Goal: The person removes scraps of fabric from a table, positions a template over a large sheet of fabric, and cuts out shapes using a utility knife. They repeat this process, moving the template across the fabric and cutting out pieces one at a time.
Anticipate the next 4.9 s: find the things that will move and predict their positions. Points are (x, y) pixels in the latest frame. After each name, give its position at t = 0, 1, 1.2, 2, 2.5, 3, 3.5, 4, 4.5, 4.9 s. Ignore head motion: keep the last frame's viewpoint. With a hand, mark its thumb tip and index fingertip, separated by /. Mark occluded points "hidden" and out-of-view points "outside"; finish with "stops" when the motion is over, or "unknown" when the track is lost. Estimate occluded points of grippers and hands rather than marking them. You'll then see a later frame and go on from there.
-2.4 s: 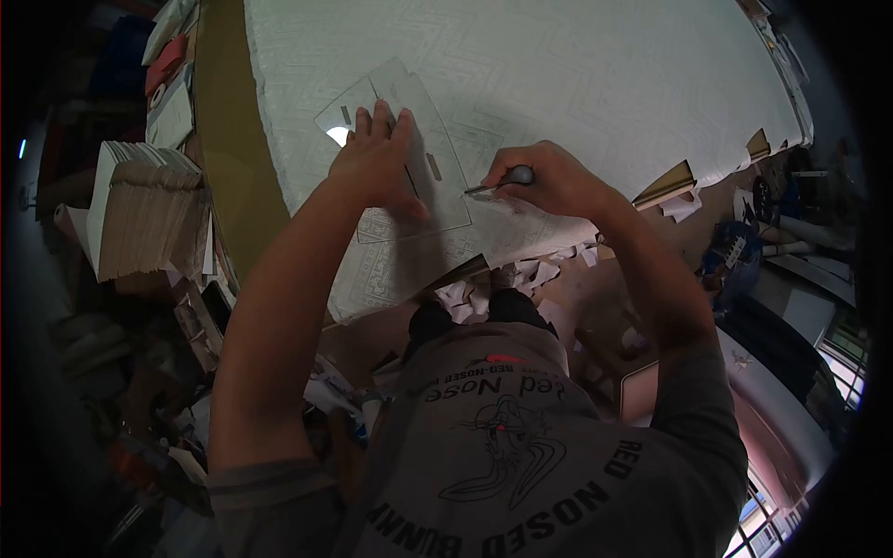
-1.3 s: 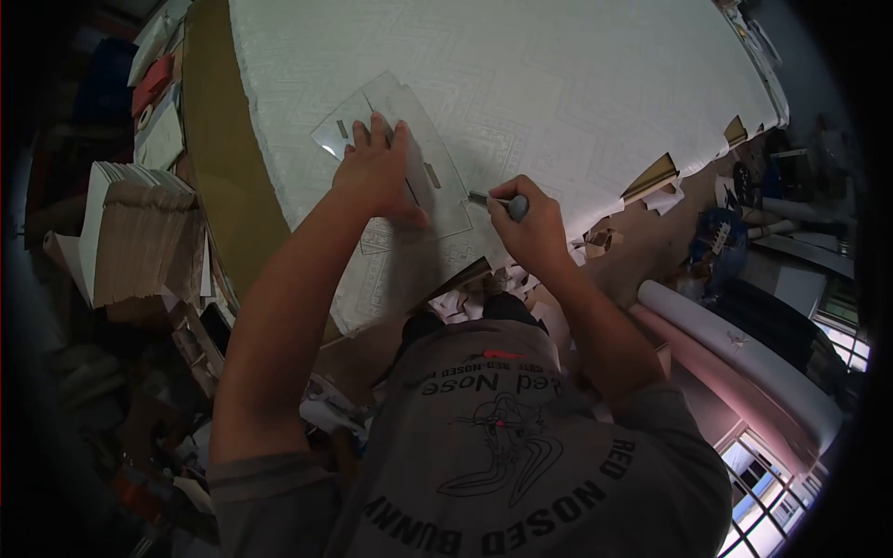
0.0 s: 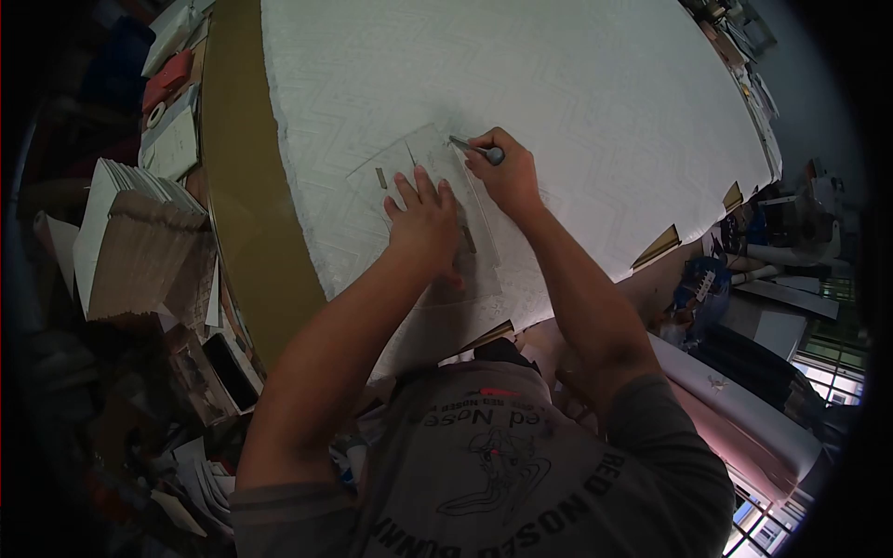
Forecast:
grey utility knife: (479, 149) (479, 144) (471, 142) (458, 124) (426, 105) (346, 158) (528, 152) (422, 350) (401, 333) (394, 329)
left hand: (453, 285)/(436, 183) (453, 283)/(437, 184) (454, 283)/(438, 184) (452, 285)/(438, 183) (451, 281)/(437, 186) (449, 282)/(437, 185) (452, 283)/(440, 184) (447, 284)/(450, 189) (413, 281)/(453, 187) (414, 284)/(453, 189)
right hand: (468, 152)/(473, 147) (468, 145)/(473, 141) (459, 139)/(469, 136) (447, 127)/(456, 121) (428, 116)/(422, 112) (353, 165)/(343, 162) (525, 149)/(518, 140) (411, 352)/(419, 341) (391, 333)/(403, 323) (388, 330)/(398, 323)

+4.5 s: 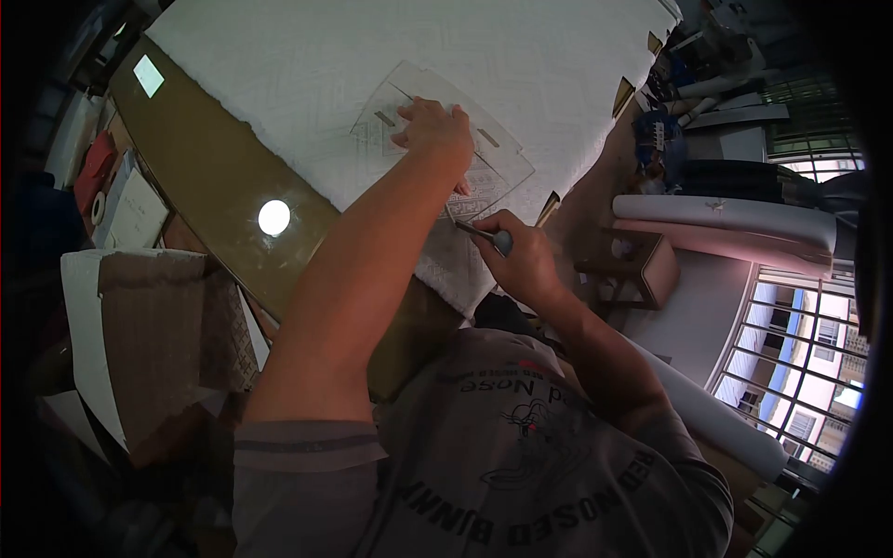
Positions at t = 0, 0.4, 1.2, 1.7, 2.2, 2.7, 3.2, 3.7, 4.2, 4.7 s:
grey utility knife: (484, 234) (476, 234) (456, 204) (448, 176) (403, 138) (402, 197) (590, 258) (599, 158) (572, 95) (588, 83)
clear plastic template: (442, 145) (442, 145) (442, 145) (442, 145) (442, 145) (442, 145) (442, 145) (442, 145) (509, 86) (539, 70)
left hand: (458, 195)/(451, 102) (460, 198)/(450, 104) (439, 178)/(443, 107) (425, 155)/(412, 106) (404, 131)/(387, 118) (414, 144)/(394, 114) (473, 193)/(468, 164) (504, 212)/(464, 175) (558, 152)/(545, 116) (486, 179)/(440, 169)
right hand: (476, 239)/(480, 224) (470, 239)/(476, 226) (450, 208)/(457, 197) (441, 179)/(445, 166) (401, 148)/(396, 133) (401, 205)/(396, 188) (577, 268)/(576, 257) (591, 174)/(593, 158) (568, 131)/(567, 109) (581, 108)/(579, 87)

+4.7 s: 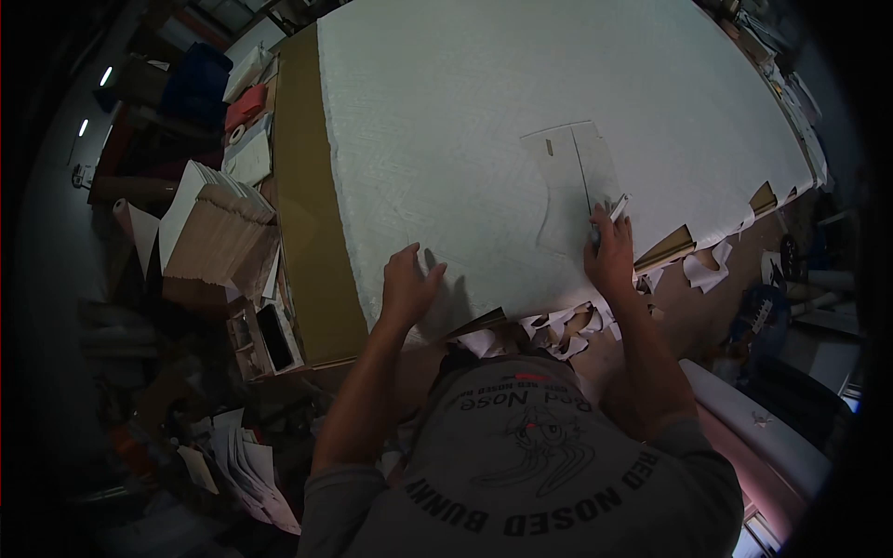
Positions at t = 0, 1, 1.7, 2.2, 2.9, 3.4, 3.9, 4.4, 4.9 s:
grey utility knife: (613, 218) (562, 223) (562, 220) (621, 209) (644, 206) (644, 202) (639, 212) (636, 221) (640, 227)
clear plastic template: (575, 188) (567, 190) (565, 188) (556, 194) (556, 194) (555, 192) (562, 192) (567, 203) (566, 201)
cut white fabric piece: (435, 234) (385, 246) stops
left hand: (440, 266)/(413, 242) (370, 260)/(345, 242) (372, 262)/(346, 239) (503, 273)/(491, 268) (518, 235)/(509, 224) (540, 205)/(527, 169) (548, 217)/(536, 176) (551, 226)/(540, 185) (552, 231)/(540, 184)
right hand: (595, 243)/(595, 219) (541, 242)/(543, 220) (539, 244)/(543, 221) (603, 238)/(605, 218) (625, 225)/(627, 205) (629, 225)/(631, 205) (621, 237)/(629, 213) (617, 261)/(624, 229) (622, 259)/(628, 231)

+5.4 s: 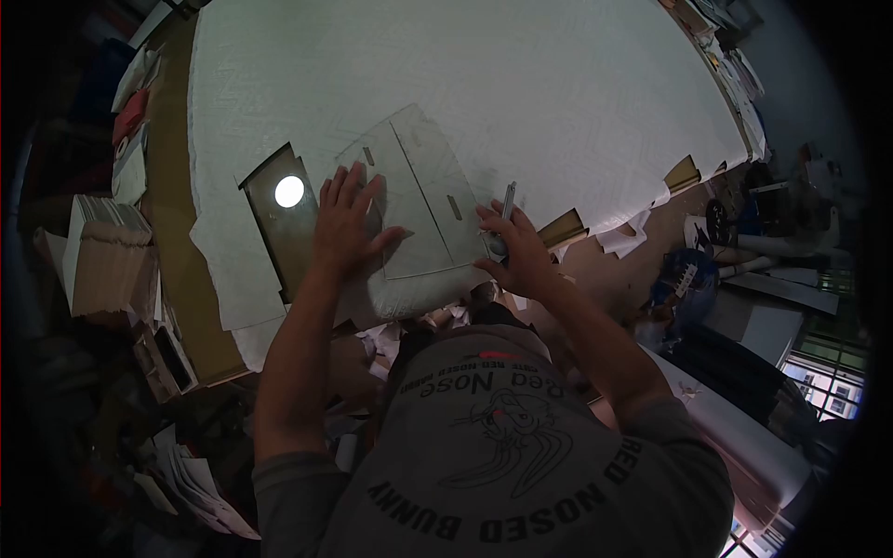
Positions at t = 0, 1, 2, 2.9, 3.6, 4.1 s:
grey utility knife: (504, 218) (504, 219) (489, 218) (487, 223) stops
clear plastic template: (412, 197) (410, 197) (397, 200) (393, 201) stops
left hand: (400, 230)/(378, 179) (400, 234)/(378, 181) (381, 230)/(364, 186) (382, 230)/(362, 182) (385, 235)/(360, 181) (390, 238)/(361, 184)
right hand: (479, 264)/(485, 227) (481, 263)/(484, 226) (466, 268)/(469, 232) stops

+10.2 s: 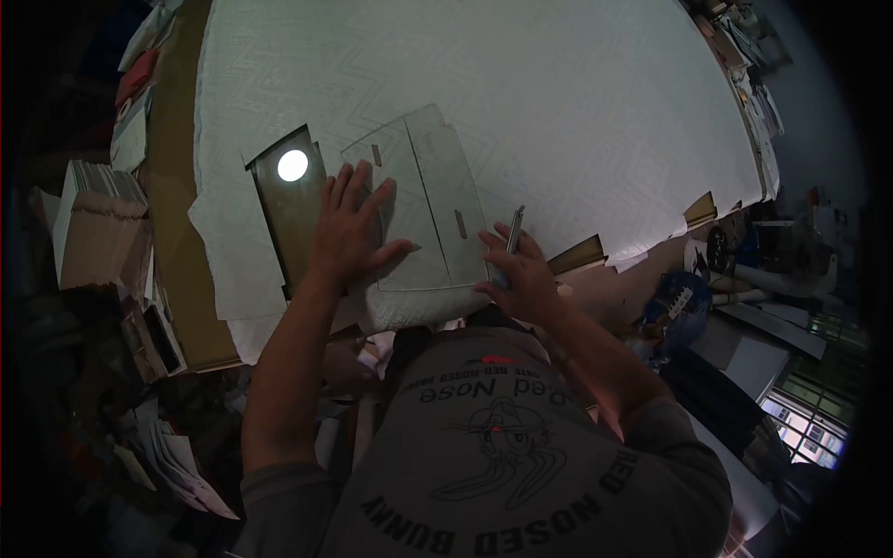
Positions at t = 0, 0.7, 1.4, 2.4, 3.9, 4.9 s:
grey utility knife: (509, 244) (507, 245) (505, 246) (506, 248) (504, 248) (525, 283)

